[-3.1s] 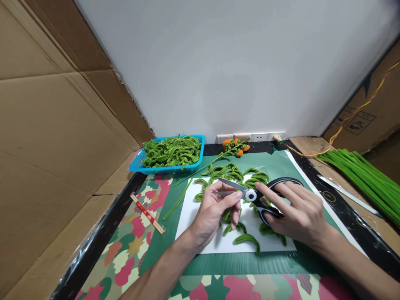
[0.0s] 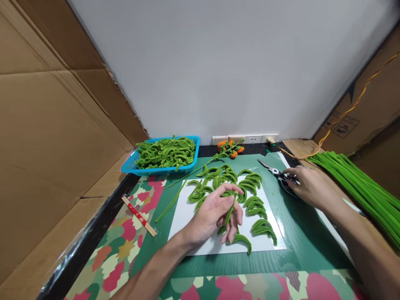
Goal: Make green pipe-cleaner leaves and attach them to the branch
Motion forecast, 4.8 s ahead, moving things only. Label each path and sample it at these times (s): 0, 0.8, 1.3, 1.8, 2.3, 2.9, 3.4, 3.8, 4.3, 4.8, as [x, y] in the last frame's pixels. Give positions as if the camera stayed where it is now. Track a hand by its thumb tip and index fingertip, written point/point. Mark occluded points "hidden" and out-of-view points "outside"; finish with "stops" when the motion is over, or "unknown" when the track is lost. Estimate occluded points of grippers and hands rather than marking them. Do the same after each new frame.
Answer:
green pipe-cleaner leaf: [229, 213] [242, 207] [243, 205] [243, 203] [242, 202] [244, 191] [249, 196] [254, 190] [252, 203] [247, 207]
left hand: [235, 196]/[240, 197] [248, 205]/[242, 209] [248, 206]/[240, 212] [244, 203]/[239, 208] [244, 204]/[238, 207] [239, 194]/[236, 202] [247, 204]/[244, 216] [247, 203]/[244, 213] [251, 221]/[244, 189] [241, 215]/[249, 195]
right hand: [286, 177]/[282, 174] [251, 207]/[246, 210] [248, 206]/[249, 213] [256, 203]/[262, 216] [253, 207]/[250, 209] [258, 192]/[258, 196] [250, 197]/[249, 199] [255, 188]/[251, 188] [248, 202]/[241, 198] [244, 201]/[240, 206]

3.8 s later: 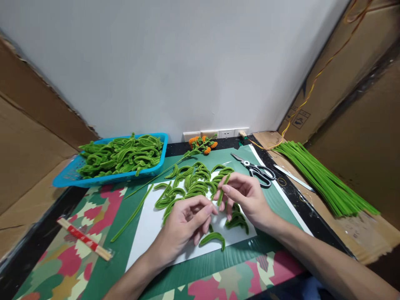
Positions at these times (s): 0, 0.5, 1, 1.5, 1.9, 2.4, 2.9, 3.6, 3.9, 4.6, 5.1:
green pipe-cleaner leaf: [223, 192] [221, 206] [218, 210] [211, 206] [207, 202] [211, 207] [212, 208] [210, 206] [215, 202] [210, 203] [210, 204]
left hand: [217, 206]/[216, 216] [222, 223]/[215, 191] [213, 218]/[219, 197] [210, 207]/[214, 201] [209, 204]/[204, 202] [210, 206]/[206, 209] [212, 208]/[211, 215] [210, 206]/[206, 213] [208, 201]/[206, 206] [212, 204]/[208, 197] [214, 207]/[211, 205]
right hand: [223, 190]/[220, 190] [217, 205]/[211, 201] [213, 205]/[210, 210] [208, 215]/[206, 207] [213, 205]/[212, 207] [210, 213]/[215, 214] [209, 215]/[217, 217] [207, 215]/[214, 217] [216, 208]/[209, 188] [225, 206]/[214, 206] [224, 209]/[216, 210]

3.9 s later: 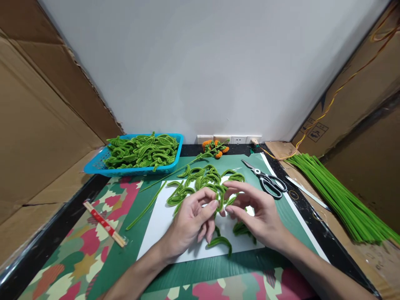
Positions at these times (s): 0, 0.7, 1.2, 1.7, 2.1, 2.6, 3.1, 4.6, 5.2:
green pipe-cleaner leaf: [227, 203] [222, 203] [222, 205] [224, 208] [223, 209] [225, 206] [224, 211] stops
left hand: [221, 201]/[217, 206] [224, 205]/[220, 197] [226, 207]/[222, 206] [227, 210]/[222, 209] [222, 211]/[222, 212] [223, 207]/[221, 210] [225, 209]/[221, 214] [217, 221]/[226, 219] [224, 211]/[222, 213]
right hand: [228, 209]/[222, 189] [236, 208]/[225, 207] [236, 211]/[227, 210] [232, 213]/[227, 215] [224, 210]/[231, 222] [233, 206]/[228, 209] [237, 218]/[224, 212] [222, 207]/[230, 220] [227, 210]/[230, 220]

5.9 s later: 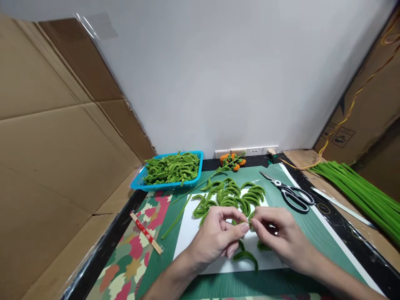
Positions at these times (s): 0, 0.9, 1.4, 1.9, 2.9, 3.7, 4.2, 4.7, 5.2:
green pipe-cleaner leaf: [249, 221] [254, 217] [251, 218] [255, 215] [253, 218] [254, 219] [254, 218] [252, 215] [248, 263]
left hand: [255, 225]/[248, 227] [257, 219]/[251, 222] [254, 219]/[249, 224] [251, 219]/[252, 219] [249, 224]/[253, 230] [254, 217]/[256, 234] [257, 221]/[254, 233] [244, 220]/[246, 222] [243, 268]/[247, 268]
right hand: [250, 220]/[260, 238] [261, 217]/[257, 221] [251, 216]/[258, 231] [258, 213]/[262, 226] [258, 215]/[255, 221] [260, 222]/[254, 223] [260, 220]/[255, 219] [260, 214]/[258, 215] [264, 207]/[263, 212]

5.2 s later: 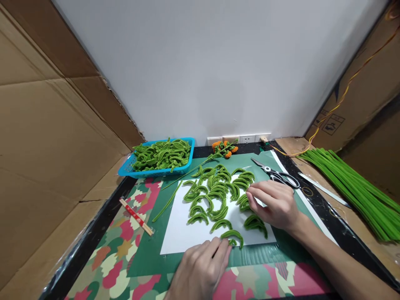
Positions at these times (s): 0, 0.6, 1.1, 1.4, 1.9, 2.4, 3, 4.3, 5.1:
green pipe-cleaner leaf: [231, 242] [229, 239] [230, 240] [232, 241] [208, 236] [200, 229] [196, 225] stops
green pipe-cleaner leaf: [233, 234] [233, 234] [230, 237] [232, 238] [210, 232] [199, 225] [197, 221] stops
folded green pipe cleaner: hidden hidden hidden hidden hidden hidden [167, 181] [239, 202] [239, 228]
left hand: [226, 246]/[231, 246] [223, 244]/[229, 237] [224, 245]/[226, 236] [224, 240]/[229, 235] [202, 240]/[204, 233] [194, 232]/[193, 227] [173, 178]/[176, 180] [236, 202]/[234, 210] [236, 222]/[242, 225]
right hand: [248, 192]/[247, 197] [247, 193]/[247, 198] [247, 194]/[248, 201] [247, 193]/[249, 201] [254, 187]/[257, 194] [280, 161]/[280, 164] [271, 174]/[273, 175] [252, 201]/[242, 201] [252, 220]/[247, 225]

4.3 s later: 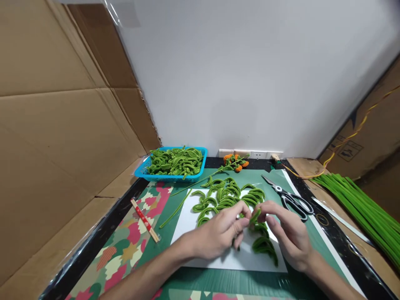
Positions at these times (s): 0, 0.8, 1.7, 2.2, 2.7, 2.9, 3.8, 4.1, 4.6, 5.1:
folded green pipe cleaner: [254, 217] [254, 246] [247, 230] [232, 222] [234, 226] [234, 226] [234, 227] [233, 225] [232, 223] [229, 220]
left hand: [251, 218]/[248, 226] [251, 238]/[255, 244] [254, 234]/[249, 226] [244, 221]/[243, 223] [246, 227]/[246, 226] [246, 226]/[245, 226] [247, 227]/[246, 226] [246, 224]/[243, 224] [246, 225]/[243, 226] [244, 223]/[241, 222]
right hand: [268, 219]/[257, 217] [268, 239]/[262, 244] [258, 225]/[252, 228] [253, 224]/[247, 225] [253, 228]/[247, 228] [254, 225]/[247, 227] [254, 227]/[247, 227] [254, 227]/[244, 225] [255, 229]/[245, 231] [251, 228]/[242, 225]

